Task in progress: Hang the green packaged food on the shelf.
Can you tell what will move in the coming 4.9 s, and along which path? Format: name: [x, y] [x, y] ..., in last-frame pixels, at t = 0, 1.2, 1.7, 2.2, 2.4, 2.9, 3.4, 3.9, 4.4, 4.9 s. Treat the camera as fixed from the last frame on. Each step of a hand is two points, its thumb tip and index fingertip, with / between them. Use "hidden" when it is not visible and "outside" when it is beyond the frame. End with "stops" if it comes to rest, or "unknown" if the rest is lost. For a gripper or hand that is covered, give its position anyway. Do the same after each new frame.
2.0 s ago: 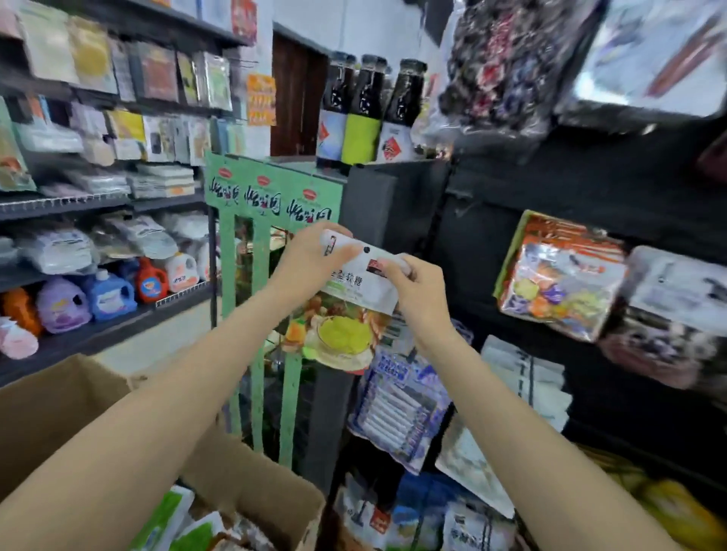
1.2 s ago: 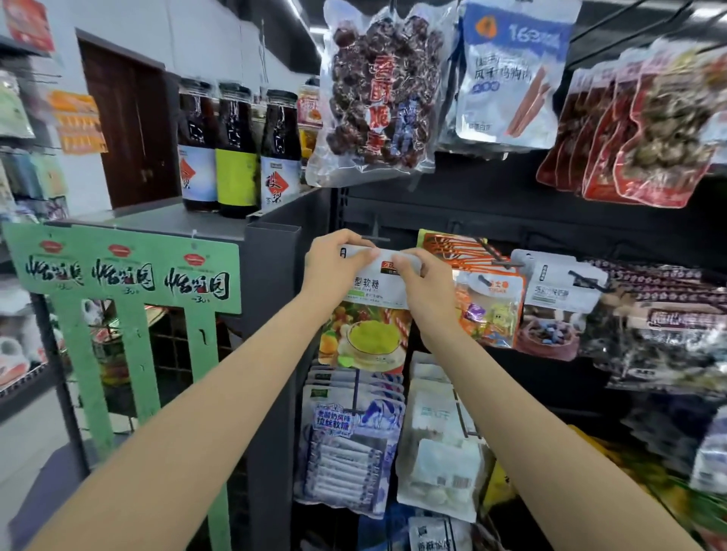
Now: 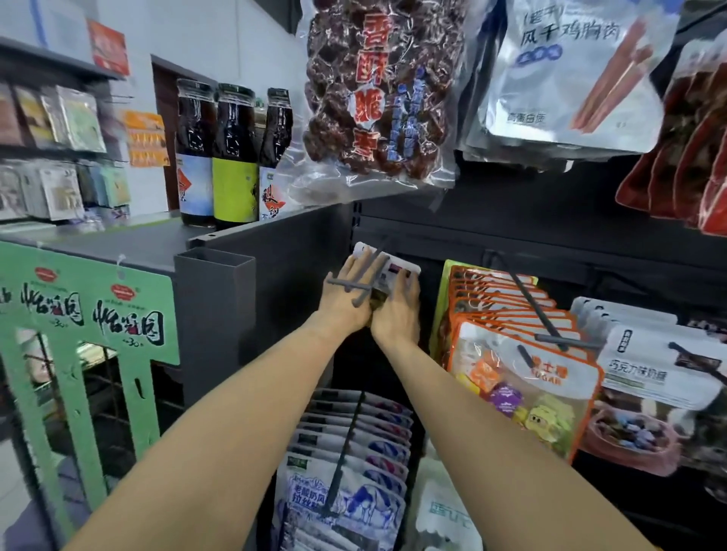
green and white candy pouch: hidden outside outside outside outside outside [299, 449] [345, 363] [357, 341] [374, 298]
left hand: [375, 293]/[382, 250] outside outside outside outside outside [272, 366]/[281, 349] [323, 289]/[328, 276] [329, 295]/[338, 267] [357, 287]/[360, 258]
right hand: [387, 299]/[405, 265] outside outside outside outside outside [328, 382]/[314, 403] [379, 291]/[372, 314] [392, 316]/[386, 293] [390, 305]/[402, 270]

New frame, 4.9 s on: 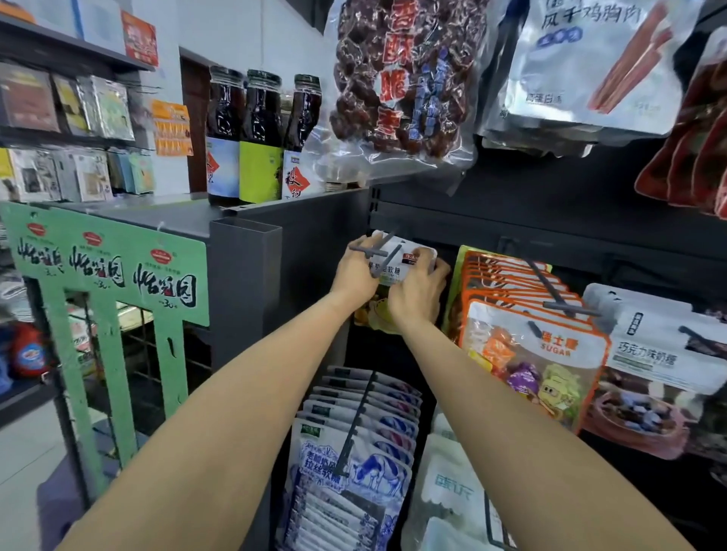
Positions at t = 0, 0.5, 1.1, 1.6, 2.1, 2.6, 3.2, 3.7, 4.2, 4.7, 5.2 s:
green and white candy pouch: [389, 282] [392, 282] [403, 258] [403, 258] [403, 258] [403, 258] [403, 258] [403, 258] [403, 258] hidden hidden
green and white candy pouch: outside outside outside outside outside outside [172, 493] [360, 371] [380, 326] [392, 292] [373, 292]
left hand: [373, 268]/[376, 240] [362, 298]/[364, 282] outside outside outside outside [186, 351]/[186, 285] [337, 288]/[342, 255] [355, 296]/[366, 252] [369, 284]/[373, 249] [249, 365]/[263, 360]
right hand: [404, 286]/[418, 253] [382, 323]/[375, 305] outside outside outside outside [248, 402]/[254, 335] [385, 314]/[403, 269] [393, 315]/[412, 258] [394, 308]/[413, 255] [284, 401]/[261, 383]

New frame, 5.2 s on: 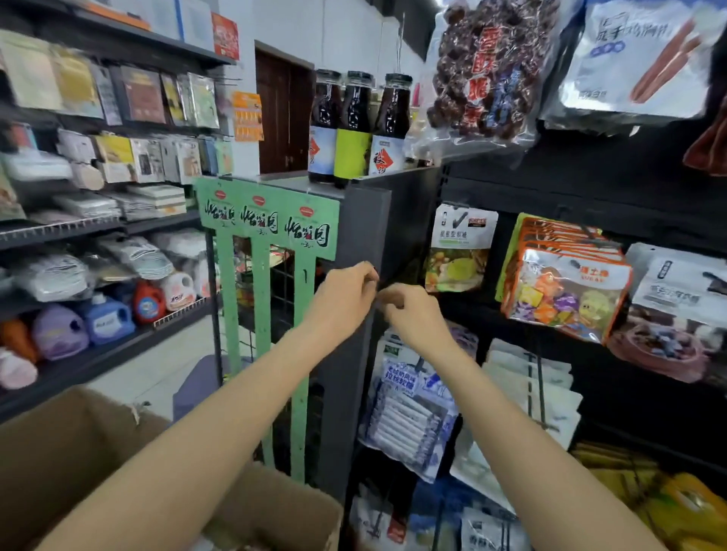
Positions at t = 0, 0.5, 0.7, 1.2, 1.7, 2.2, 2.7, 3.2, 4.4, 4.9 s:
green and white candy pouch: [88, 549] [88, 549] [104, 516] [113, 512] [100, 461] [221, 360] [420, 286] [444, 283] [456, 250] [462, 236]
left hand: [370, 280]/[376, 279] [120, 486]/[129, 485] [107, 518]/[104, 535] [93, 528]/[73, 544] [107, 462]/[107, 467] [225, 341]/[182, 287] [407, 256]/[407, 209] [433, 251]/[439, 210] [448, 241]/[452, 212] [407, 259]/[417, 250]
right hand: [390, 306]/[372, 296] [172, 473]/[166, 465] [152, 508]/[157, 489] outside/[136, 501] [119, 498]/[116, 450] [250, 379]/[243, 348] [442, 268]/[446, 230] [460, 263]/[485, 222] [455, 260]/[484, 217] [414, 280]/[410, 265]

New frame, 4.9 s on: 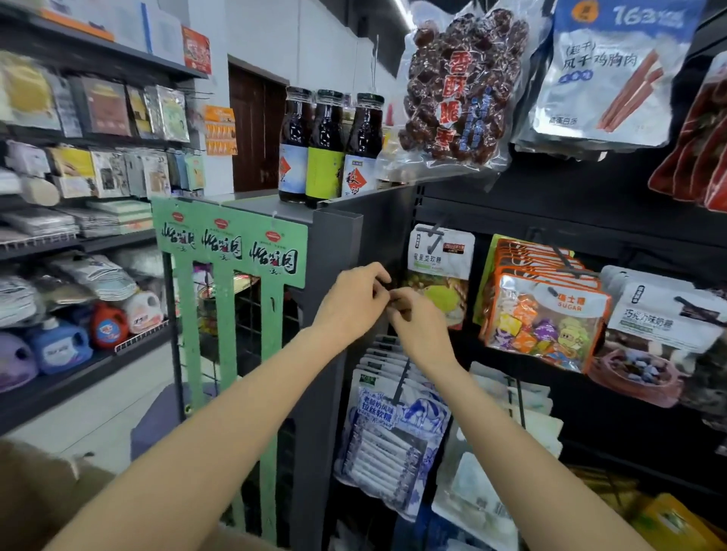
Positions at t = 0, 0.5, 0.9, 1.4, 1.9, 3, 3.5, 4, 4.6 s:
green and white candy pouch: outside outside outside outside [92, 529] [414, 310] [422, 298] [429, 278] [440, 256]
left hand: [382, 287]/[391, 277] [103, 503]/[104, 512] outside outside [66, 513]/[50, 463] [406, 270]/[406, 229] [419, 281]/[408, 236] [410, 281]/[418, 245] [298, 394]/[306, 388]
right hand: [389, 309]/[384, 292] [132, 503]/[136, 496] outside outside [126, 483]/[132, 498] [452, 275]/[450, 241] [438, 283]/[449, 241] [439, 298]/[452, 241] [334, 396]/[313, 395]

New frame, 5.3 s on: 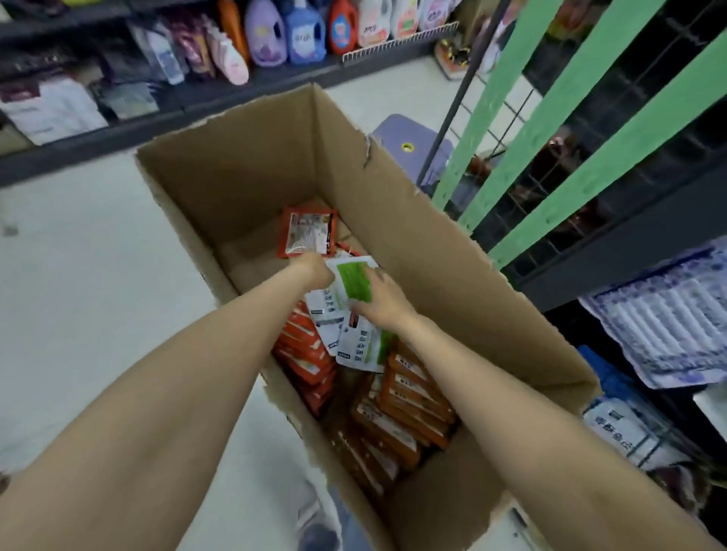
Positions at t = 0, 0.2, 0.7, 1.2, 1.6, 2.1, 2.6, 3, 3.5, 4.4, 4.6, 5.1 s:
green and white candy pouch: [342, 285] [348, 288] [353, 270] [478, 222] outside outside outside outside outside stops
green and white candy pouch: hidden hidden [335, 317] [335, 317] hidden hidden hidden hidden hidden [362, 307] [360, 309] [368, 239]
left hand: [324, 277]/[321, 273] [310, 265]/[305, 261] [325, 233]/[319, 242] [547, 108]/outside unknown
right hand: [348, 301]/[363, 263] [332, 318]/[347, 267] [323, 305]/[340, 256] [571, 142]/[559, 202] unknown

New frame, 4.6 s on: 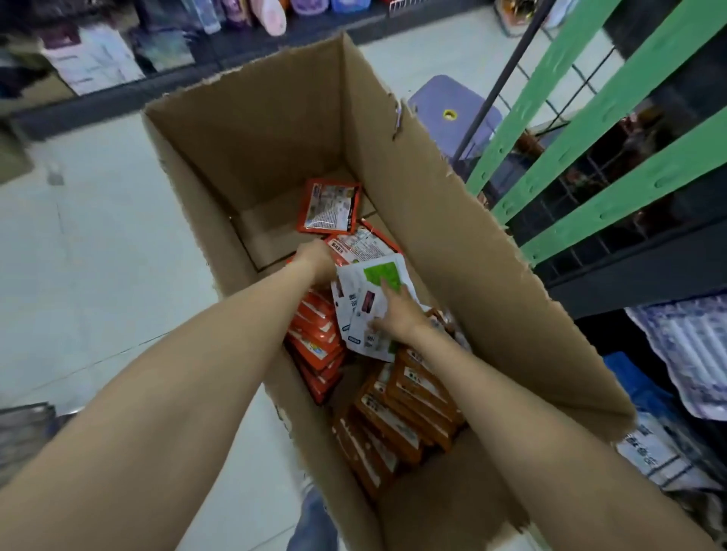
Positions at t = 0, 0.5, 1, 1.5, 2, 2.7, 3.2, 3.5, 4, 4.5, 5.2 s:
green and white candy pouch: [377, 293] [391, 223] outside outside outside outside outside outside outside hidden hidden
green and white candy pouch: [370, 341] [370, 341] [370, 341] [370, 341] [370, 341] [370, 341] [370, 341] [370, 341] [370, 341] [377, 324] [397, 272]
left hand: [340, 274]/[333, 279] [368, 179]/[371, 186] unknown
right hand: [365, 323]/[383, 274] [375, 262]/[388, 219] unknown

